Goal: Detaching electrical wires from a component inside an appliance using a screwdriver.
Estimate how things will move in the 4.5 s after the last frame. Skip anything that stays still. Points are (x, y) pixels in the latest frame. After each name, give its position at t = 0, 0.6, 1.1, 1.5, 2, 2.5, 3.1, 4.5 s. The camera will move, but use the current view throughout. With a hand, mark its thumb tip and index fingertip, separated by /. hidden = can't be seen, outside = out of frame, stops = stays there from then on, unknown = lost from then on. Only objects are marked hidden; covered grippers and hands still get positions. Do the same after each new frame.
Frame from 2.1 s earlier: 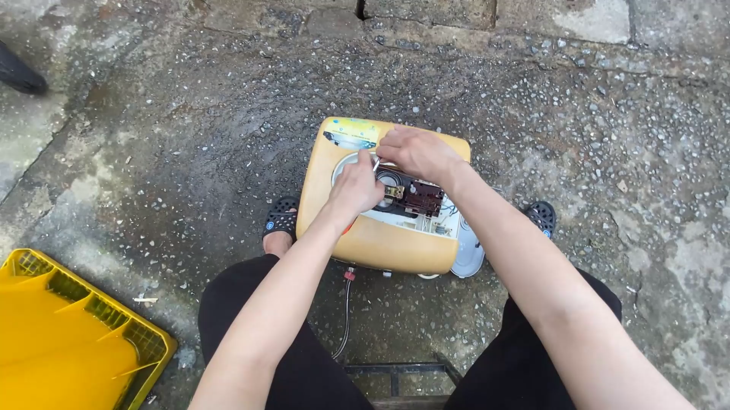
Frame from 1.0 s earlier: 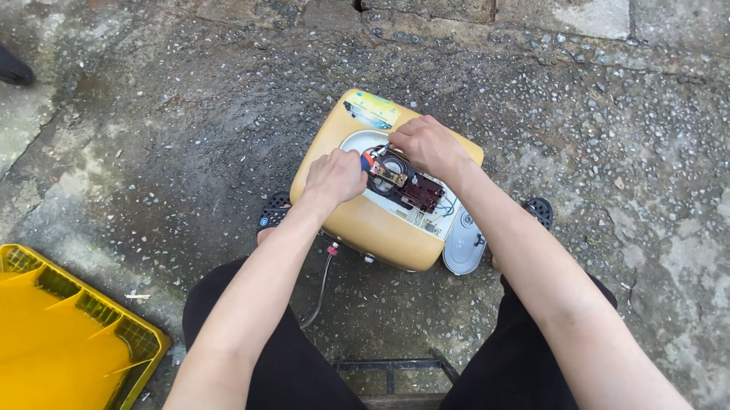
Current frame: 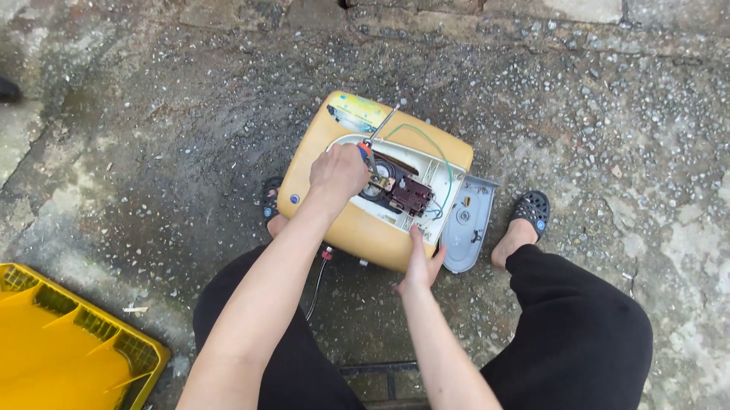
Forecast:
blue and orange screwdriver: (366, 148) (389, 165) (389, 167) (389, 164) (386, 161) (386, 164) (385, 159) (419, 192)
beige water heater with open wiring compartment: (375, 182) (401, 185) stops
left hand: (356, 163)/(349, 168) (378, 179)/(375, 183) (381, 180)/(379, 184) (377, 177)/(376, 183) (380, 173)/(375, 180) (381, 177)/(371, 179) (382, 166)/(369, 163) (398, 161)/(399, 123)
right hand: (410, 225)/(444, 246) (458, 218)/(479, 220) (459, 215)/(479, 213) (437, 145)/(419, 110) (400, 157)/(396, 151) (394, 154)/(398, 155) (398, 153)/(406, 156) (388, 160)/(386, 154)

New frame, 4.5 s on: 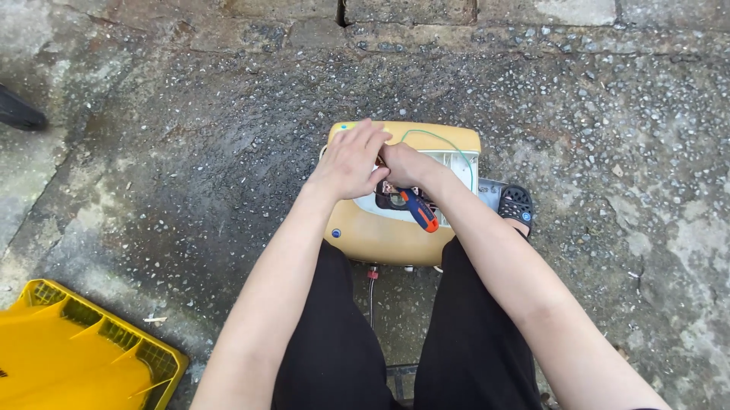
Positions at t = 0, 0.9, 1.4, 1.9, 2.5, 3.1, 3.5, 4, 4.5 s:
blue and orange screwdriver: (411, 199) (407, 186) (407, 183) (405, 180) (405, 190) (404, 211) (413, 215) (416, 215) (405, 212)
beige water heater with open wiring compartment: (401, 194) (401, 194) (401, 194) (398, 189) (397, 193) (396, 215) stops
left hand: (387, 171)/(387, 137) (394, 159)/(373, 156) (399, 168)/(376, 158) (372, 128)/(366, 117) (420, 149)/(404, 121) (394, 159)/(389, 144) (405, 214)/(383, 213) (408, 215)/(384, 213) (409, 193)/(407, 199)
right hand: (380, 170)/(379, 165) (423, 204)/(414, 192) (417, 199)/(413, 190) (418, 194)/(418, 191) (417, 208)/(421, 200) (419, 228)/(419, 219) (426, 232)/(427, 224) (428, 227)/(431, 224) (397, 236)/(403, 223)

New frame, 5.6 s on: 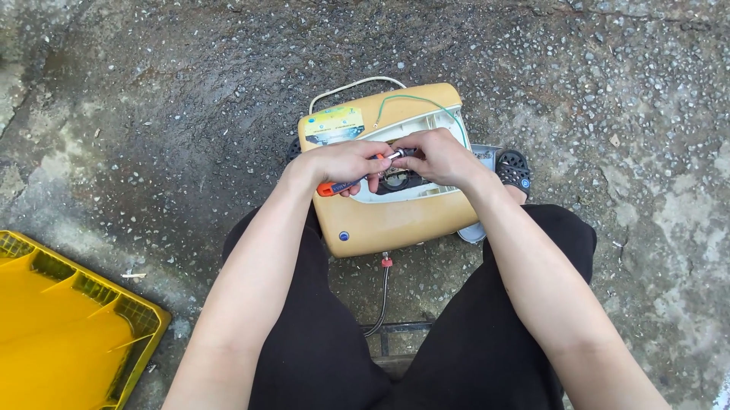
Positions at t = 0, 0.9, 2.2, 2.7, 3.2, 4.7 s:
blue and orange screwdriver: (368, 166) (373, 167) (370, 167) (374, 172) (372, 171) (400, 188)
left hand: (387, 164)/(389, 173) (393, 161)/(398, 170) (390, 160)/(393, 170) (392, 165)/(397, 169) (390, 164)/(394, 164) (414, 179)/(412, 192)

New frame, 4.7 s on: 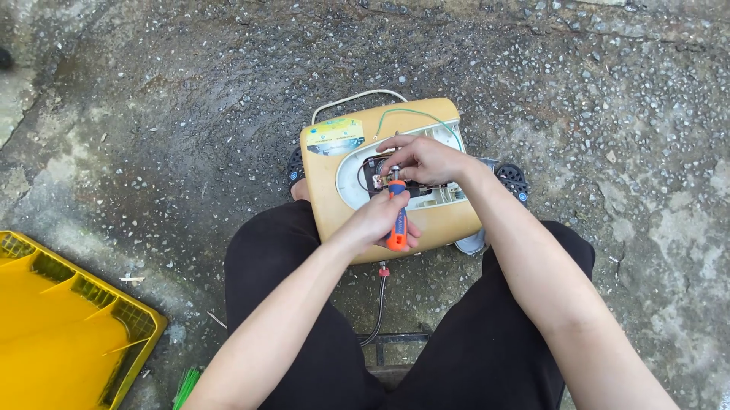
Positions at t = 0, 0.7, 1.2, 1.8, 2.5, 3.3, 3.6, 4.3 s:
blue and orange screwdriver: (397, 199) (406, 189) (406, 185) (407, 182) (420, 180) (420, 175) (417, 178) (411, 184)
left hand: (411, 191)/(409, 204) (418, 179)/(419, 198) (400, 149)/(380, 154) (397, 174)/(384, 162) (414, 187)/(384, 182) (414, 180)/(385, 175) (419, 190)/(407, 166) (403, 175)/(405, 171)
right hand: (398, 174)/(379, 171) (439, 206)/(419, 167) (425, 228)/(427, 203) (429, 220)/(422, 191) (460, 194)/(448, 187) (449, 199)/(445, 186) (421, 209)/(427, 192) (410, 220)/(414, 210)

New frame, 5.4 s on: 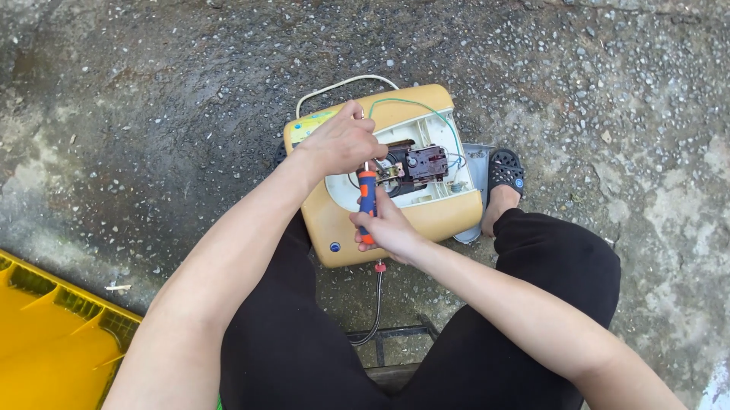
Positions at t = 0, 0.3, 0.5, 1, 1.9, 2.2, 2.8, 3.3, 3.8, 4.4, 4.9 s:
blue and orange screwdriver: (367, 184) (374, 180) (379, 184) (389, 195) (425, 173) (420, 171) (381, 199) (378, 192) (382, 194) (389, 199) (382, 205)
left hand: (374, 169)/(374, 156) (369, 163)/(370, 137) (375, 164)/(375, 132) (383, 172)/(366, 153) (396, 177)/(370, 181) (388, 168)/(371, 164) (379, 156)/(374, 154) (377, 147)/(374, 149) (383, 148)/(379, 150) (392, 151)/(388, 155) (384, 156)/(380, 159)
right hand: (349, 213)/(357, 204) (363, 210)/(365, 198) (367, 215)/(369, 203) (377, 228)/(385, 221) (457, 184)/(442, 177) (444, 193)/(437, 174) (362, 239)/(370, 229) (354, 231)/(363, 225) (356, 233)/(367, 228) (363, 236)/(373, 230) (357, 239)/(363, 233)

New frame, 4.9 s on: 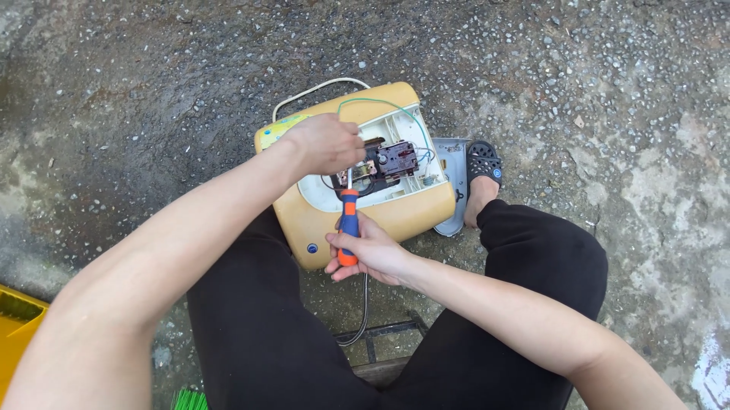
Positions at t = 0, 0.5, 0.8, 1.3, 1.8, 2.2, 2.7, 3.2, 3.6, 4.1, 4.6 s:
blue and orange screwdriver: (349, 200) (359, 190) (357, 196) (377, 188) (392, 177) (368, 212) (357, 208) (353, 206) (356, 202) (369, 204) (341, 210)
left hand: (351, 154)/(348, 157) (349, 143)/(345, 148) (335, 164)/(332, 157) (347, 174)/(333, 165) (351, 166)/(345, 165) (344, 172)/(340, 172) (346, 164)/(345, 163) (344, 158)/(341, 161) (355, 151)/(353, 156) (363, 158)/(354, 162) (341, 162)/(335, 162)
right hand: (326, 235)/(333, 230) (342, 221)/(347, 214) (346, 224)/(352, 224) (394, 215)/(388, 209) (407, 191)/(396, 177) (365, 235)/(368, 226) (347, 232)/(353, 221) (343, 231)/(350, 220) (342, 225)/(350, 215) (358, 228)/(361, 217) (325, 235)/(332, 227)

